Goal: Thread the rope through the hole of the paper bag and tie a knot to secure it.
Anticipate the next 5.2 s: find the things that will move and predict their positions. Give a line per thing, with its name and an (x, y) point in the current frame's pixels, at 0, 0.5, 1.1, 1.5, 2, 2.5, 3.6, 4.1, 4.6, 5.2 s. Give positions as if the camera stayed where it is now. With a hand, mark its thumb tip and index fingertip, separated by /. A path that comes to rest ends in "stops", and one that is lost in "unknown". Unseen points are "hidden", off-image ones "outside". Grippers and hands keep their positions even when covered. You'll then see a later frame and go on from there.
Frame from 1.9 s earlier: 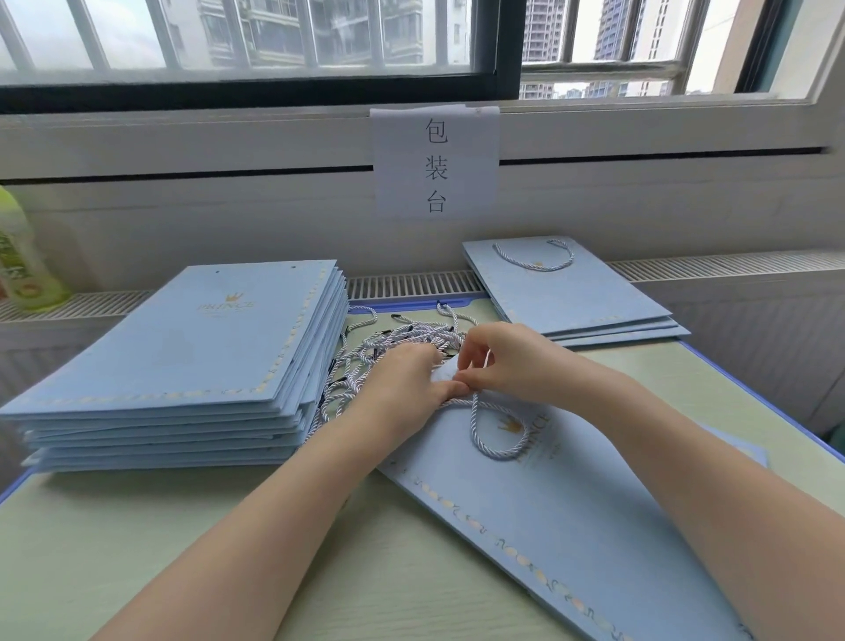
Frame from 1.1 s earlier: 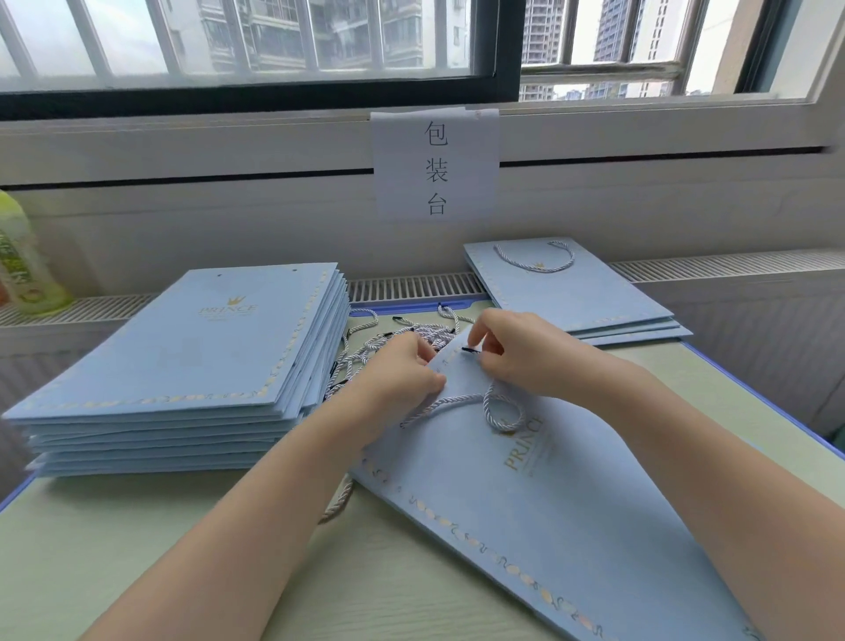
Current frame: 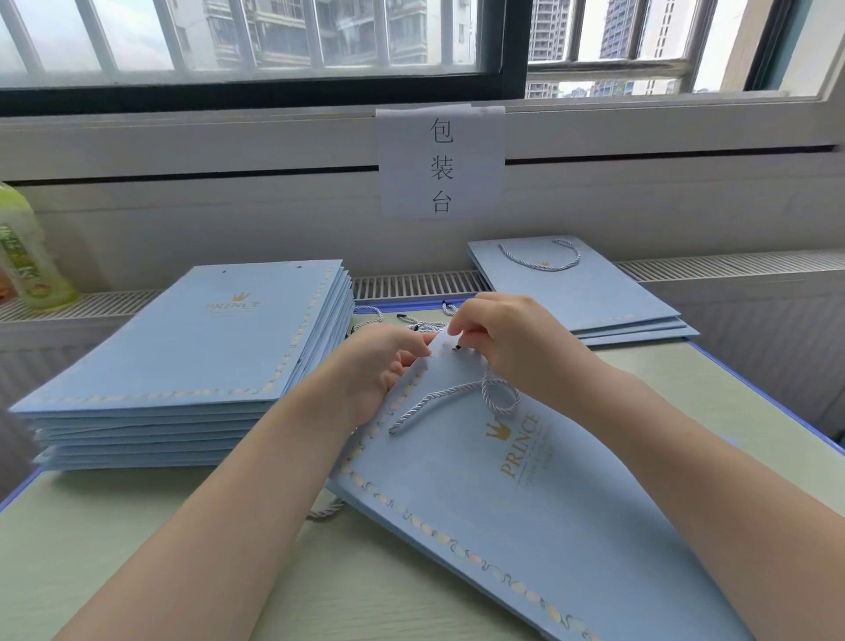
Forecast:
light blue paper bag: (561, 486) (559, 482) (557, 472) (557, 470) (553, 470) (563, 469) (560, 457) (529, 412) (429, 260) (510, 190)
silver twisted rope handle: (491, 393) (491, 392) (500, 369) (504, 371) (480, 360) (505, 367) (527, 341) (447, 346) (355, 258) hidden
left hand: (427, 364)/(455, 346) (425, 364)/(461, 341) (442, 338)/(454, 322) (437, 345)/(453, 325) (410, 346)/(453, 321) (444, 353)/(463, 331) (438, 318)/(439, 331) (389, 299)/(393, 315) (308, 288)/(305, 287) (423, 375)/(408, 370)
right hand: (466, 329)/(450, 329) (460, 331)/(449, 323) (468, 312)/(467, 307) (476, 324)/(465, 322) (453, 320)/(448, 306) (462, 334)/(455, 316) (505, 278)/(504, 266) (441, 323)/(440, 338) (481, 290)/(496, 261) (606, 180)/(640, 125)

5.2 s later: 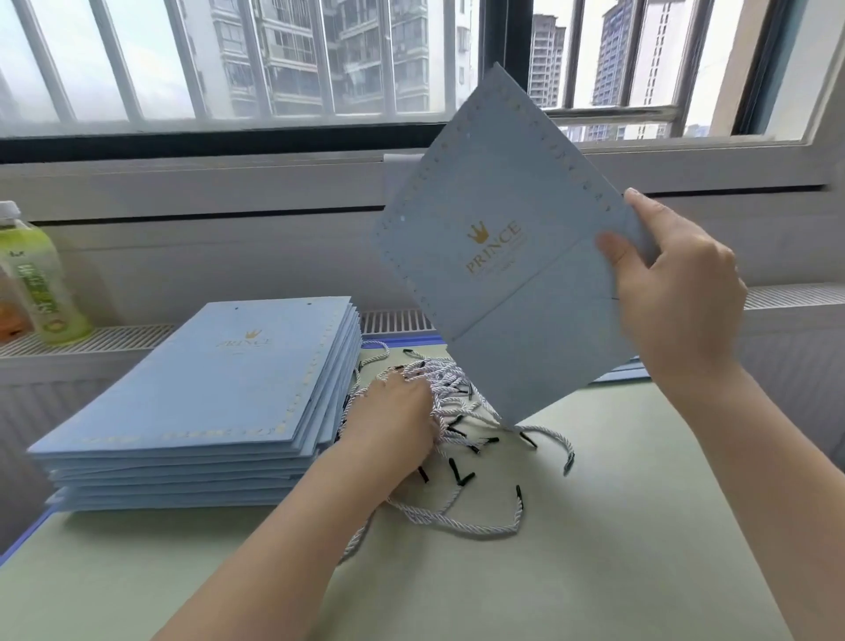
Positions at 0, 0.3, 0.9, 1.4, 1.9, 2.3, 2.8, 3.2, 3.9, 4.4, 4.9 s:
light blue paper bag: (515, 251) (529, 351) (526, 416) (526, 416) (526, 416) (525, 410) (516, 421) (549, 410) (570, 509) (567, 521) (562, 540)
silver twisted rope handle: hidden (429, 414) (421, 404) (444, 342) (512, 354) (503, 406) (513, 412) (556, 384) (578, 438) (573, 448) (568, 474)
left hand: (430, 413)/(415, 408) (405, 397)/(406, 398) (431, 344)/(434, 342) (472, 332)/(489, 326) (436, 332)/(445, 344) (433, 383)/(437, 373) (441, 391)/(409, 389) (421, 360)/(406, 353) (399, 374)/(384, 382) (449, 389)/(429, 383) (462, 410)/(448, 385)
right hand: (603, 229)/(633, 180) (594, 282)/(609, 266) (532, 335)/(545, 347) (450, 347)/(436, 330) (577, 294)/(558, 291) (574, 371)/(562, 373) (570, 362)/(575, 373) (599, 311)/(593, 335) (515, 368)/(516, 375) (528, 366)/(502, 375) (482, 382)/(474, 385)

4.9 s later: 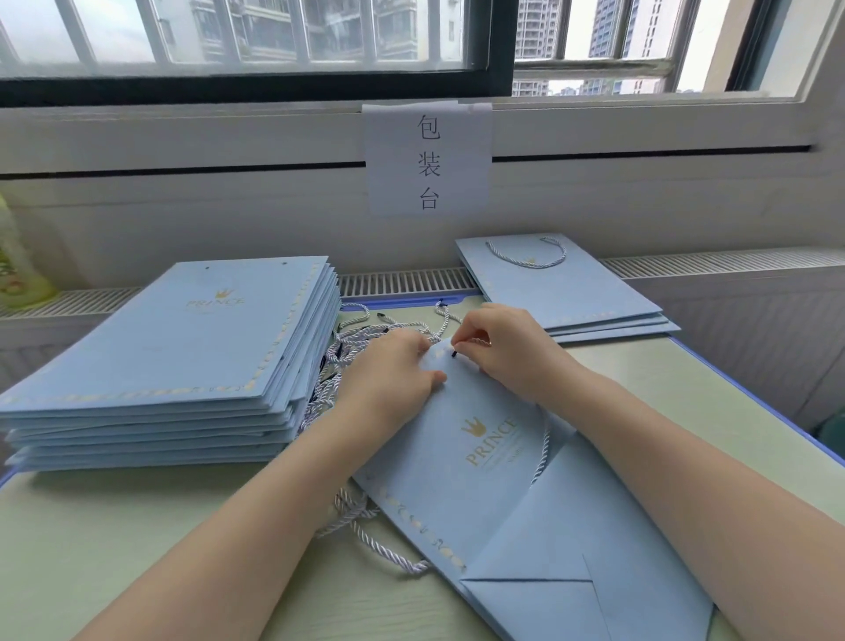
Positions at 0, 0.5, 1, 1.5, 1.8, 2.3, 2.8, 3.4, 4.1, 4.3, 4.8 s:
light blue paper bag: (535, 489) (529, 503) (537, 507) (541, 505) (542, 505) (541, 510) (542, 511) (540, 454) (539, 464) stops
silver twisted rope handle: (545, 430) (540, 430) (544, 433) (554, 429) (552, 428) (544, 431) (516, 419) (557, 256) (525, 276) (492, 278) (486, 300)
left hand: (441, 369)/(428, 345) (397, 377)/(432, 376) (418, 382)/(448, 381) (437, 367)/(448, 362) (439, 356)/(447, 348) (443, 357)/(453, 358) (426, 332)/(434, 338) (423, 333)/(412, 340) (457, 306)/(466, 318) (494, 328)/(483, 319) (424, 312)/(436, 315)
right hand: (462, 341)/(454, 344) (442, 356)/(437, 351) (445, 355)/(430, 340) (446, 350)/(430, 335) (453, 357)/(445, 331) (442, 360)/(452, 355) (451, 327)/(450, 332) (569, 247)/(554, 231) (530, 264)/(524, 229) (489, 253)/(474, 231) (531, 268)/(517, 285)

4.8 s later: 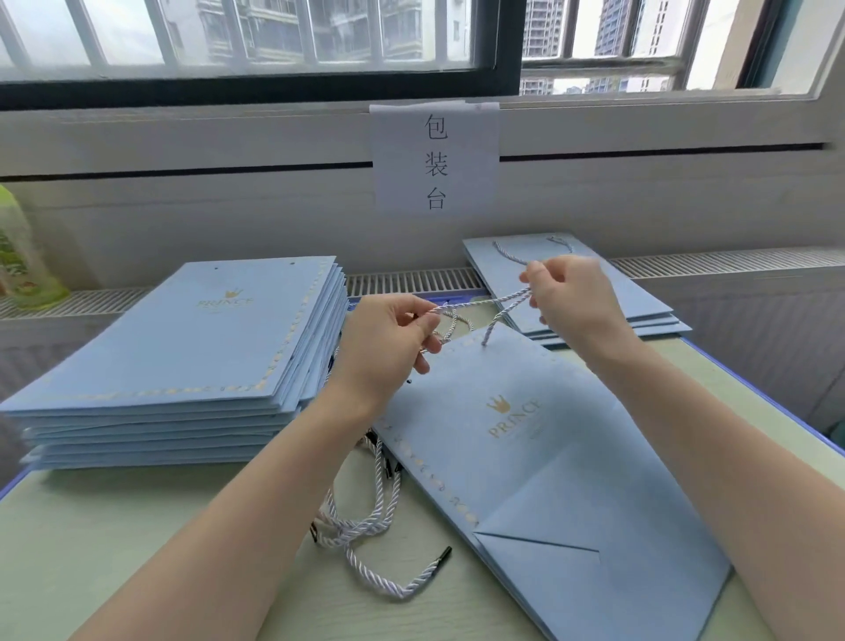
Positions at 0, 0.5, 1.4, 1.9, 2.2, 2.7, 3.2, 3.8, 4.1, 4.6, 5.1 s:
light blue paper bag: (548, 463) (548, 463) (564, 459) (573, 460) (583, 466) (583, 467) (585, 471) (582, 483) (582, 475) (555, 447) (504, 374)
silver twisted rope handle: (495, 300) (453, 336) (545, 291) (566, 296) (481, 337) (468, 332) (470, 335) (457, 368) (460, 360) (472, 308) (492, 325)
left hand: (433, 312)/(445, 315) (417, 335)/(410, 337) (433, 317)/(432, 341) (429, 310)/(439, 335) (433, 314)/(440, 342) (431, 322)/(451, 337) (425, 357)/(447, 358) (442, 342)/(441, 363) (431, 354)/(439, 373) (410, 321)/(413, 344) (346, 275)/(355, 297)
right hand: (540, 268)/(525, 284) (455, 330)/(449, 336) (447, 338)/(438, 341) (438, 342)/(433, 333) (444, 359)/(439, 332) (443, 338)/(432, 324) (440, 349)/(433, 329) (449, 378)/(431, 358) (464, 347)/(461, 353) (474, 274)/(477, 281) (526, 240)/(507, 246)

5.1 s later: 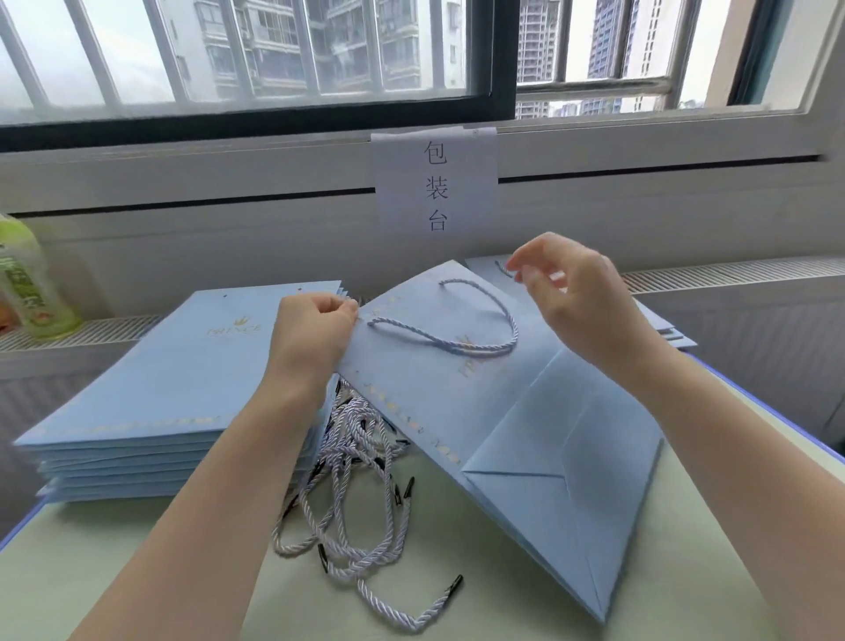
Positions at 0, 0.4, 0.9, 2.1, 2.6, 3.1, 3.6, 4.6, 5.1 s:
light blue paper bag: (508, 397) (448, 307) (481, 214) (580, 290) (558, 296) stops
silver twisted rope handle: (495, 346) (408, 278) hidden hidden hidden hidden hidden hidden hidden
silver twisted rope handle: hidden hidden hidden hidden (407, 377) (480, 324) (452, 365) (449, 384) (471, 397)
light blue paper bag: (198, 359) (198, 359) (198, 359) (198, 359) (198, 359) (198, 359) (198, 359) (202, 367) (327, 342)
left hand: (351, 302)/(361, 323) (290, 295)/(295, 289) (358, 251)/(349, 224) (410, 385)/(414, 387) (421, 326)/(416, 327) (373, 322)/(367, 305) (303, 360)/(300, 346) (313, 342)/(287, 343) (414, 328)/(400, 347)
right hand: (525, 264)/(507, 270) (585, 320)/(539, 273) (582, 220)/(594, 251) (604, 318)/(599, 331) (559, 294)/(564, 341) (479, 283)/(450, 303) (437, 332)/(415, 355) (428, 347)/(411, 373) (459, 294)/(437, 323)

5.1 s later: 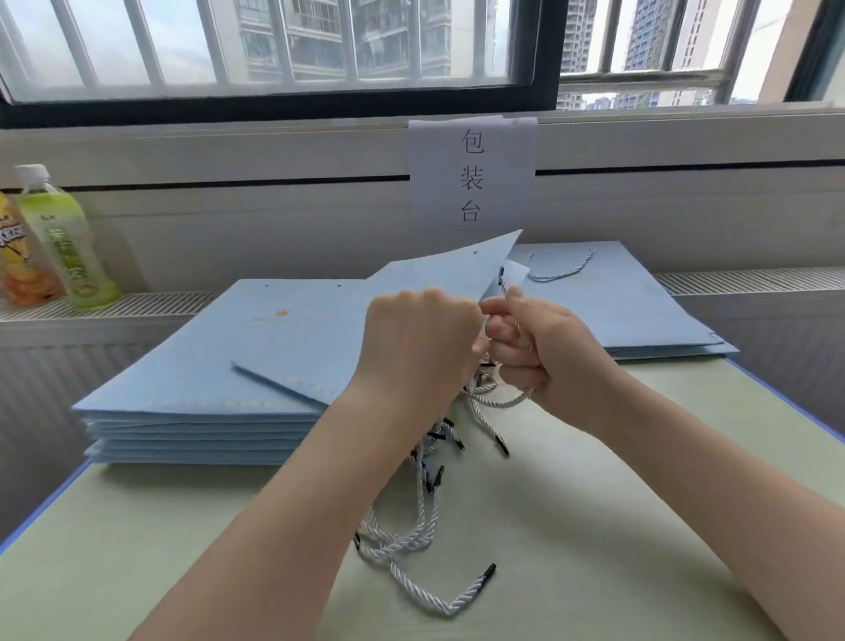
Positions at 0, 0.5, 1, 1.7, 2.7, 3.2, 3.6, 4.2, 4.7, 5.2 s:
silver twisted rope handle: (508, 390) (584, 256) (652, 309) (592, 422) (612, 441) (615, 443) (604, 445) (600, 436) (595, 428) (600, 424)
light blue paper bag: (376, 324) (473, 303) (549, 375) (584, 462) (646, 485) (642, 475) (632, 491) (634, 471) (638, 469) (633, 478)
left hand: (456, 316)/(444, 334) (403, 275)/(355, 255) (461, 347)/(475, 333) (431, 306)/(419, 335) (470, 361)/(483, 353) (464, 361)/(482, 357) (484, 362)/(467, 385) (484, 373)/(481, 357) (451, 340)/(481, 339) (463, 360)/(474, 359)
right hand: (501, 284)/(478, 313) (575, 272)/(562, 273) (677, 175)/(632, 177) (520, 335)/(499, 342) (512, 355)/(512, 369) (500, 359)/(499, 368) (493, 371)/(488, 379) (475, 359)/(465, 363) (474, 355)/(467, 309) (478, 367)/(471, 337)

